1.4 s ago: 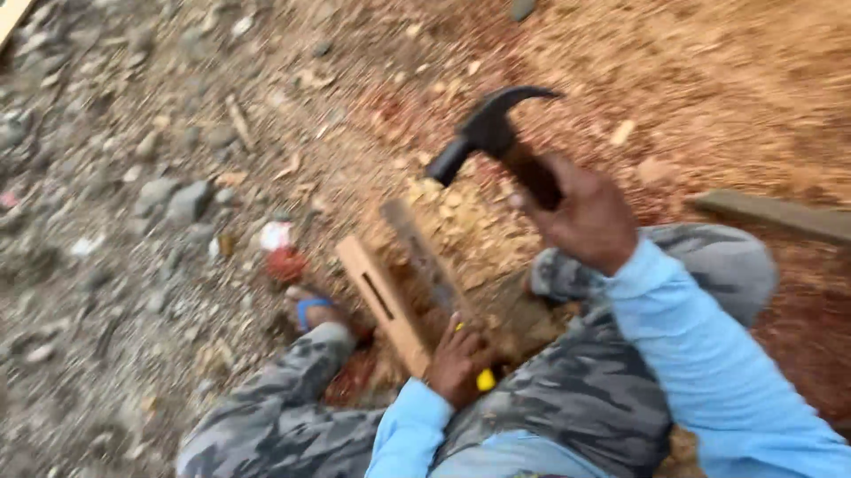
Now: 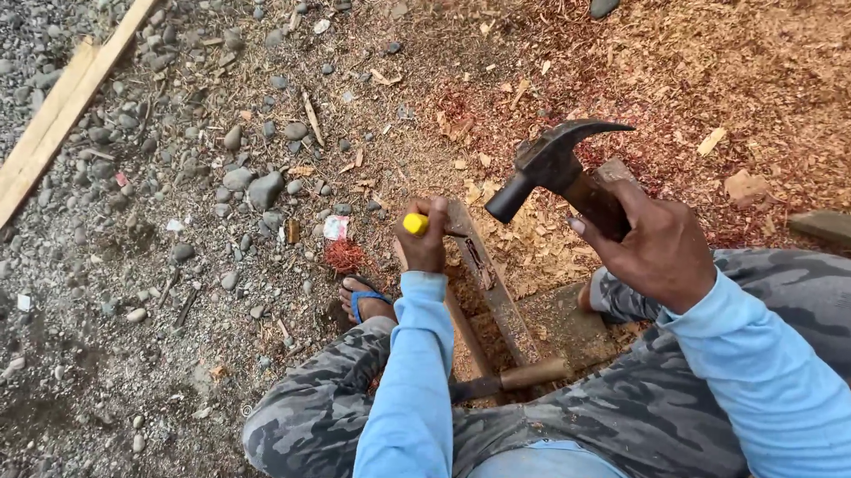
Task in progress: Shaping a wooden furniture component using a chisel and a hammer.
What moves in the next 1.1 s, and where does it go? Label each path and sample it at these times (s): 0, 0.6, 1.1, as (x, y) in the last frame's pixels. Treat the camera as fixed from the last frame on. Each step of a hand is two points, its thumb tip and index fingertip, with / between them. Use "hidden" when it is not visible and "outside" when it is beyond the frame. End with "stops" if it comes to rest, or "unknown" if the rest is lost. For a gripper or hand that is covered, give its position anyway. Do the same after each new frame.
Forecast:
claw hammer with wooden handle: (565, 179) (570, 175) (581, 170)
yellow-handled chisel: (420, 231) (430, 222) (450, 215)
left hand: (441, 203)/(437, 220) (454, 195)/(446, 214) (474, 195)/(466, 209)

